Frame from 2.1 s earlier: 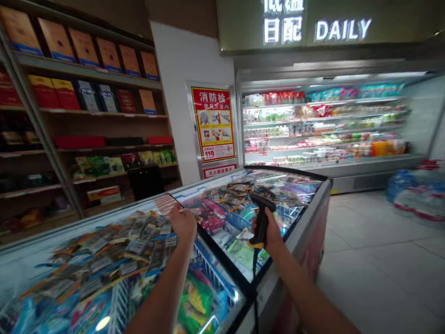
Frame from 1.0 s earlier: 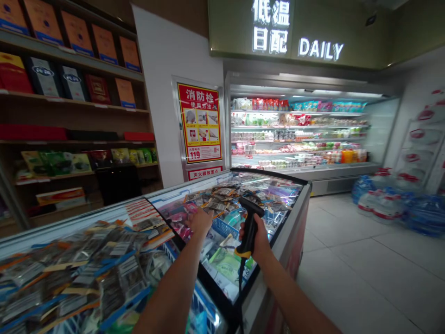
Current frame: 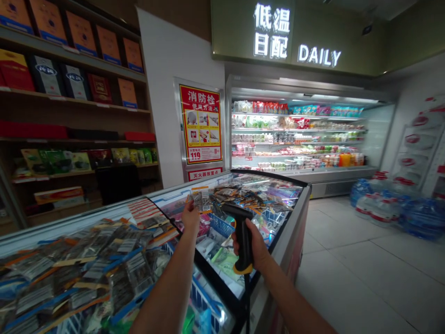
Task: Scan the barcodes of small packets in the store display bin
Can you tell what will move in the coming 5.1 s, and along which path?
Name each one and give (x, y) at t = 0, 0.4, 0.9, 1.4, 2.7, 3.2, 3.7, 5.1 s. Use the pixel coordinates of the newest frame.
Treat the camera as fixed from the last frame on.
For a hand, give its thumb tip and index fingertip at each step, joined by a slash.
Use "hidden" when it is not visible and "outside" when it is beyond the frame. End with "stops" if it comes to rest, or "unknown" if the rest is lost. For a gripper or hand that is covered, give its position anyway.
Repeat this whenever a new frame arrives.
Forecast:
black and yellow barcode scanner: (242, 236) (241, 238) (240, 237) (242, 232) (279, 226) (254, 238) (257, 238) (245, 238)
small clear snack packet with yellow edge: (201, 199) (197, 197) (184, 207) (169, 219) (164, 236) stops
small clear snack packet with barcode label: hidden hidden hidden hidden (250, 223) (212, 203) (210, 203) (178, 210)
right hand: (246, 218)/(233, 225) (242, 218)/(231, 228) (242, 218)/(231, 227) (244, 213)/(235, 223) (282, 210)/(274, 219) (253, 216)/(246, 227) (257, 215)/(249, 227) (244, 213)/(237, 226)

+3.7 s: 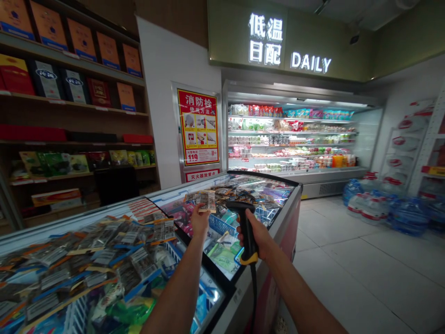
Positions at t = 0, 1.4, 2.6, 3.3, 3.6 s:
black and yellow barcode scanner: (245, 229) (235, 228) (259, 204) (256, 209) (258, 206)
small clear snack packet with barcode label: (207, 201) (177, 208) hidden hidden hidden
left hand: (209, 210)/(205, 204) (179, 217)/(179, 210) unknown
right hand: (247, 210)/(239, 220) (234, 207)/(228, 218) (259, 189)/(252, 197) (258, 198)/(249, 201) (261, 196)/(252, 199)

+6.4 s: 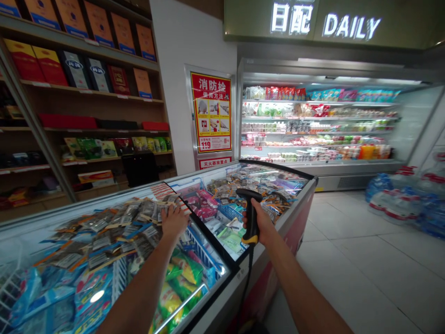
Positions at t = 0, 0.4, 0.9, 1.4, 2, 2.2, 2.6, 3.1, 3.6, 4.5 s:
black and yellow barcode scanner: (251, 214) (256, 213) (260, 215) (257, 217) (251, 219) (250, 219) (247, 215) stops
small clear packet of dark snack: hidden hidden (227, 210) (214, 203) (218, 198) (221, 197) (219, 197) (194, 196) (175, 206) (173, 214)
left hand: (188, 214)/(187, 213) (196, 205)/(194, 202) (228, 211)/(229, 210) (214, 203)/(211, 201) (220, 202)/(210, 189) (217, 200)/(207, 188) (215, 200)/(208, 186) (190, 198)/(182, 188) (187, 199)/(189, 192) (215, 203)/(212, 199)
right hand: (251, 199)/(246, 207) (257, 199)/(252, 205) (261, 200)/(256, 206) (258, 203)/(253, 209) (252, 203)/(247, 211) (250, 203)/(244, 211) (247, 198)/(241, 207) stops

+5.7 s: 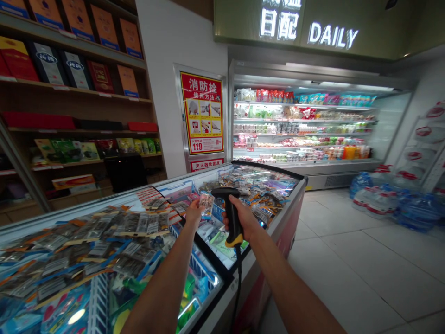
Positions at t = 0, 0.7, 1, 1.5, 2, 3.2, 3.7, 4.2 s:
black and yellow barcode scanner: (232, 214) (237, 220) (234, 228) (229, 216) (230, 228) (260, 218) (263, 224) (257, 226)
small clear snack packet with blue edge: (205, 203) (206, 204) (206, 204) (204, 204) (204, 203) (164, 227) stops
left hand: (205, 207)/(204, 199) (205, 207)/(205, 200) (203, 206)/(202, 201) (201, 206)/(199, 202) (201, 206)/(200, 201) (183, 222)/(188, 217) unknown
right hand: (230, 196)/(224, 207) (236, 200)/(229, 212) (231, 207)/(227, 218) (232, 202)/(223, 208) (231, 212)/(222, 218) (263, 209)/(256, 213) (268, 214)/(260, 217) (261, 215)/(252, 218)

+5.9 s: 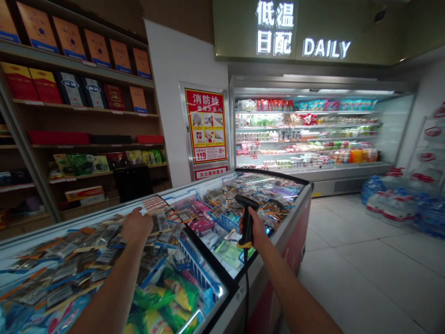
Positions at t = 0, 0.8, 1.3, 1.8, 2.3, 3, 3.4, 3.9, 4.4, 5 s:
black and yellow barcode scanner: (247, 220) (247, 224) (243, 230) (245, 229) (258, 225) (278, 224) (269, 222) (240, 233) (242, 230) (239, 226)
small snack packet with blue border: hidden (215, 214) (205, 202) (183, 208) (154, 216) (167, 218) stops
small blue-trimmed snack packet: hidden hidden hidden hidden hidden (251, 222) (226, 213) (204, 211) (210, 213) (211, 213)
left hand: (150, 213)/(143, 208) (218, 214)/(214, 208) (203, 208)/(202, 206) unknown
right hand: (249, 207)/(243, 212) (250, 212)/(243, 215) (244, 216)/(235, 222) (246, 214)/(238, 220) (261, 215)/(254, 218) (283, 214)/(275, 217) (272, 212)/(265, 215) (240, 218)/(231, 224) (243, 216)/(235, 222) (240, 211)/(233, 218)

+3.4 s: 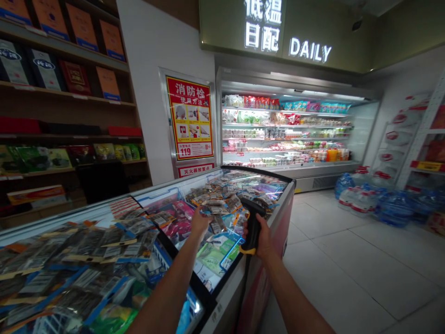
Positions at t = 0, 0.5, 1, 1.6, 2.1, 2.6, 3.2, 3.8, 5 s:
black and yellow barcode scanner: (252, 225) (220, 239) (223, 236) (219, 232) (216, 231) (213, 230) (216, 231) (219, 229) (233, 225)
small blue-trimmed snack packet: (207, 215) (182, 214) (189, 216) (190, 216) (190, 216) (190, 217) (191, 216) (190, 217) hidden
left hand: (212, 219)/(204, 207) (178, 209)/(170, 204) (184, 210)/(178, 204) (186, 210)/(179, 202) (186, 211)/(180, 202) (186, 212)/(180, 203) (186, 214)/(186, 203) (185, 214)/(185, 202) unknown
right hand: (256, 214)/(248, 217) (221, 222)/(211, 229) (224, 220)/(215, 227) (221, 215)/(213, 222) (217, 214)/(209, 221) (211, 213)/(205, 223) (214, 213)/(208, 222) (217, 210)/(211, 220) (230, 208)/(225, 216)

